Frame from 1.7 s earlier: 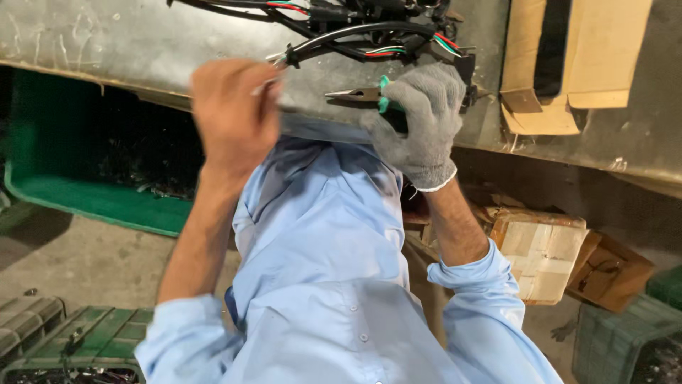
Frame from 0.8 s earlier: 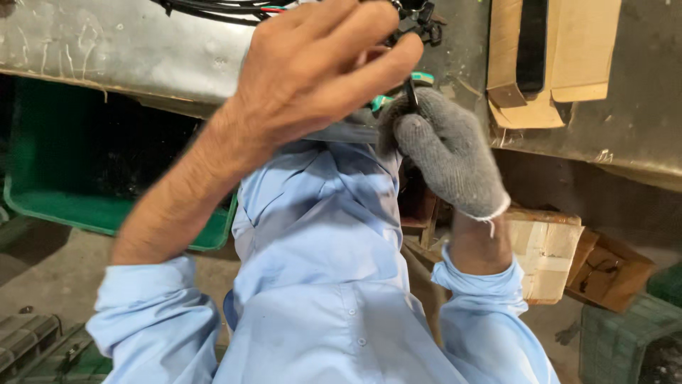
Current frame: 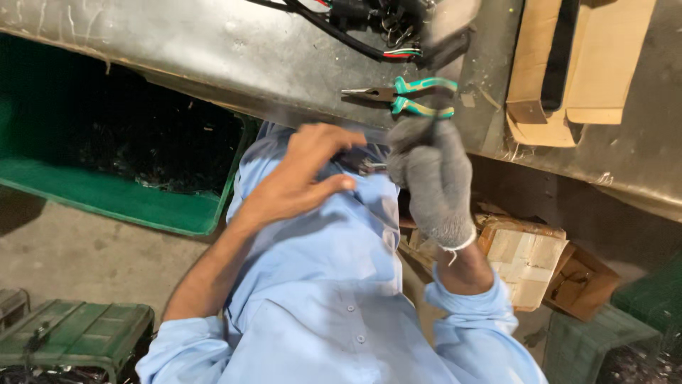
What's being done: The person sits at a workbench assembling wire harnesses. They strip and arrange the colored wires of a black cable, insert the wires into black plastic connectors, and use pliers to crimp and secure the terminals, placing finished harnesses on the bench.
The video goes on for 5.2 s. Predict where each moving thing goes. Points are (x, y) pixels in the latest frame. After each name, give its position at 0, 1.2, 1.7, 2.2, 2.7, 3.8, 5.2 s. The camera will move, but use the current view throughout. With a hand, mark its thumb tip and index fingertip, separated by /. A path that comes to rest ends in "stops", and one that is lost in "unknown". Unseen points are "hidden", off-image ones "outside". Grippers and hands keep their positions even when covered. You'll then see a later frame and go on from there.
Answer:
green-handled needle-nose pliers: (400, 96) (400, 96) (400, 96) (400, 96) (400, 96) (352, 174) (349, 173)
black cable harness with switch: (426, 128) (397, 134) (407, 152) (398, 150) (388, 129) (370, 132) (367, 122)
left hand: (352, 181)/(346, 137) (347, 183)/(342, 159) (342, 182)/(347, 163) (355, 179)/(355, 159) (336, 165)/(342, 150) (326, 185)/(322, 163) (328, 172)/(319, 151)
right hand: (415, 147)/(397, 137) (364, 156)/(359, 148) (357, 178)/(365, 161) (357, 172)/(364, 160) (360, 167)/(378, 138) (343, 176)/(343, 160) (324, 180)/(335, 161)

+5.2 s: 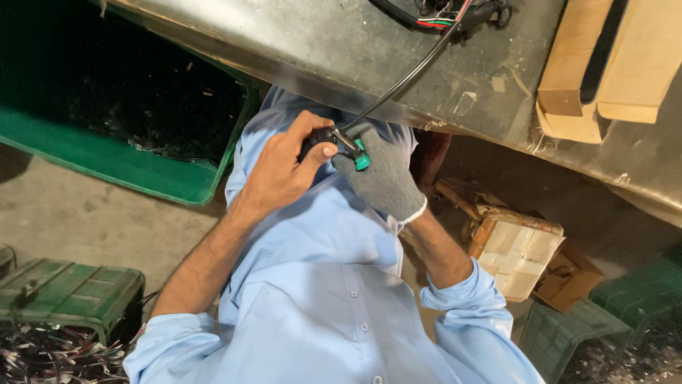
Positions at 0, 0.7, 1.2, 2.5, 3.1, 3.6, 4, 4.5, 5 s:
green-handled needle-nose pliers: (358, 153) (416, 70) (420, 66) (425, 70) (425, 70) (425, 70) (428, 130) (393, 160) (411, 170)
black cable harness with switch: (384, 98) (161, 114) hidden hidden hidden hidden hidden hidden hidden
black cable harness with switch: hidden hidden outside (414, 112) (431, 148) (414, 205) (409, 212) (415, 195) (432, 201)
left hand: (338, 149)/(330, 126) (223, 86)/(178, 55) outside (333, 163)/(338, 115) (343, 155)/(347, 148) (343, 162)/(358, 144) (340, 163)/(356, 143) (354, 167)/(358, 141) (366, 167)/(369, 178)
right hand: (331, 158)/(344, 139) (387, 82)/(418, 46) (416, 67)/(470, 28) (389, 128)/(376, 130) (363, 159)/(367, 139) (366, 161)/(390, 136) (398, 133)/(419, 107) (378, 170)/(389, 146) (394, 184)/(399, 159)

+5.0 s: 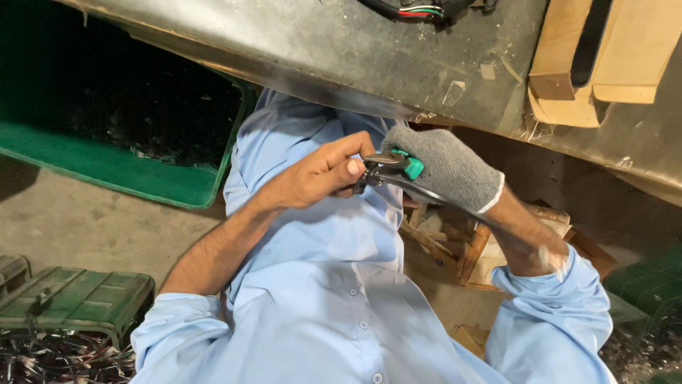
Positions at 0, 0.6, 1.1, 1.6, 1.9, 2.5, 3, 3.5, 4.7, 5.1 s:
green-handled needle-nose pliers: (405, 164) (471, 28) (480, 20) (480, 20) (480, 20) (480, 20) (480, 20) (480, 20) (399, 151) (359, 153)
black cable harness with switch: (426, 194) (415, 210) (428, 186) (423, 153) (427, 141) (429, 163) (418, 127) (419, 114) (404, 121) (395, 137)
left hand: (357, 163)/(362, 175) (350, 161)/(371, 155) (364, 160)/(363, 151) (358, 162)/(362, 144) (354, 160)/(359, 141) (352, 158)/(359, 140) (356, 163)/(358, 141) (352, 154)/(358, 132) (337, 172)/(334, 147) (340, 174)/(335, 152)
right hand: (388, 179)/(393, 153) (423, 94)/(448, 48) (382, 138)/(380, 130) (402, 150)/(398, 153) (363, 162)/(377, 141) (356, 165)/(370, 147) (360, 161)/(369, 138) (368, 147)/(370, 133) (363, 141)/(358, 142) (337, 157)/(343, 132)

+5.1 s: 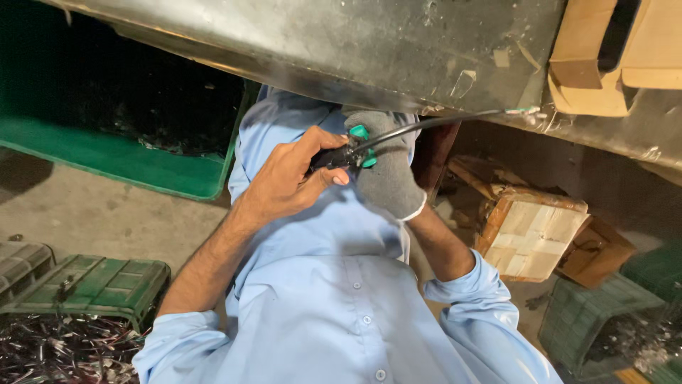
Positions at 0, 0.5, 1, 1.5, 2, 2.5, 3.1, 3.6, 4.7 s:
green-handled needle-nose pliers: (362, 147) (368, 147) (361, 156) (355, 144) (363, 148) (356, 140) (420, 46) (429, 46) (429, 46)
black cable harness with switch: (400, 130) (380, 117) (377, 91) (386, 87) (401, 112) (389, 92) hidden hidden hidden
black cable harness with switch: hidden hidden hidden hidden hidden hidden hidden outside (349, 122)
left hand: (343, 170)/(337, 147) (341, 162)/(328, 134) (333, 147)/(321, 120) (335, 141)/(323, 110) (330, 141)/(332, 132) (345, 126)/(323, 104) (200, 90)/(151, 63) outside (331, 135)/(328, 129)
right hand: (340, 151)/(346, 124) (348, 158)/(357, 135) (345, 164)/(361, 150) (337, 152)/(354, 133) (344, 145)/(346, 130) (338, 148)/(347, 130) (387, 61)/(422, 19) (398, 53)/(451, 1) (360, 149)/(357, 123)

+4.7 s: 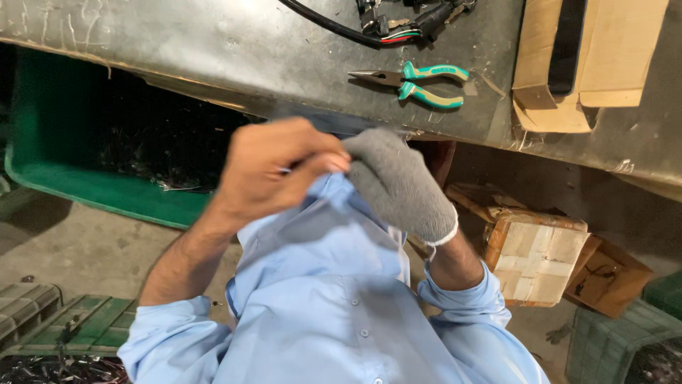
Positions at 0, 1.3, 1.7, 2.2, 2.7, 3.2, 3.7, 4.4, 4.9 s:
green-handled needle-nose pliers: (407, 81) (407, 81) (407, 81) (398, 151) (340, 165) (343, 174) (341, 172) (349, 168) (342, 172)
black cable harness with switch: (343, 147) (409, 138) (411, 140) (366, 106) (371, 120) (350, 106) (349, 105) (367, 117) (286, 130)
left hand: (327, 157)/(324, 153) (352, 179)/(356, 159) (355, 182)/(361, 157) (334, 166)/(319, 128) (325, 180)/(316, 161) (323, 168)/(304, 145) (319, 161)/(303, 135) (317, 172)/(320, 161) (299, 155)/(268, 130)
right hand: (355, 171)/(351, 148) (350, 179)/(365, 157) (358, 167)/(362, 161) (365, 157)/(399, 133) (334, 167)/(325, 147) (328, 183)/(337, 164) (320, 179)/(335, 166) (328, 173)/(333, 149) (330, 186)/(337, 162)

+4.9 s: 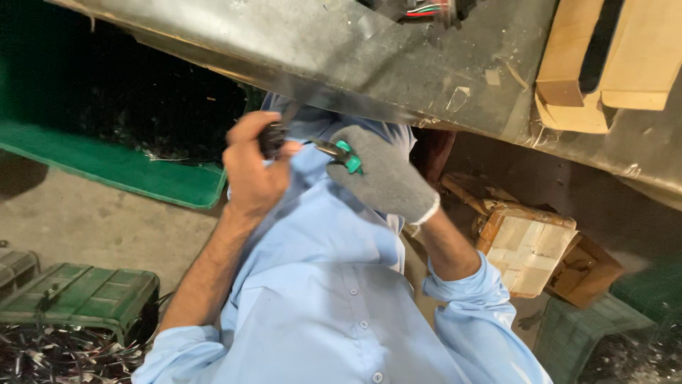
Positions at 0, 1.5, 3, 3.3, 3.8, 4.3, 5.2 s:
green-handled needle-nose pliers: (344, 156) (427, 70) (427, 70) (427, 70) (423, 93) (355, 150) (356, 158)
black cable harness with switch: hidden (371, 145) (413, 125) (414, 117) (390, 95) (396, 116) (374, 96)
left hand: (300, 135)/(269, 105) (321, 112)/(283, 98) (348, 159)/(350, 139) (351, 156)/(357, 139) (339, 149)/(331, 110) (339, 167)/(329, 138) (336, 145)/(321, 114)
right hand: (331, 170)/(339, 144) (367, 151)/(367, 141) (356, 151)/(363, 139) (355, 148)/(366, 131) (385, 116)/(434, 78) (343, 153)/(344, 127) (337, 166)/(357, 153)

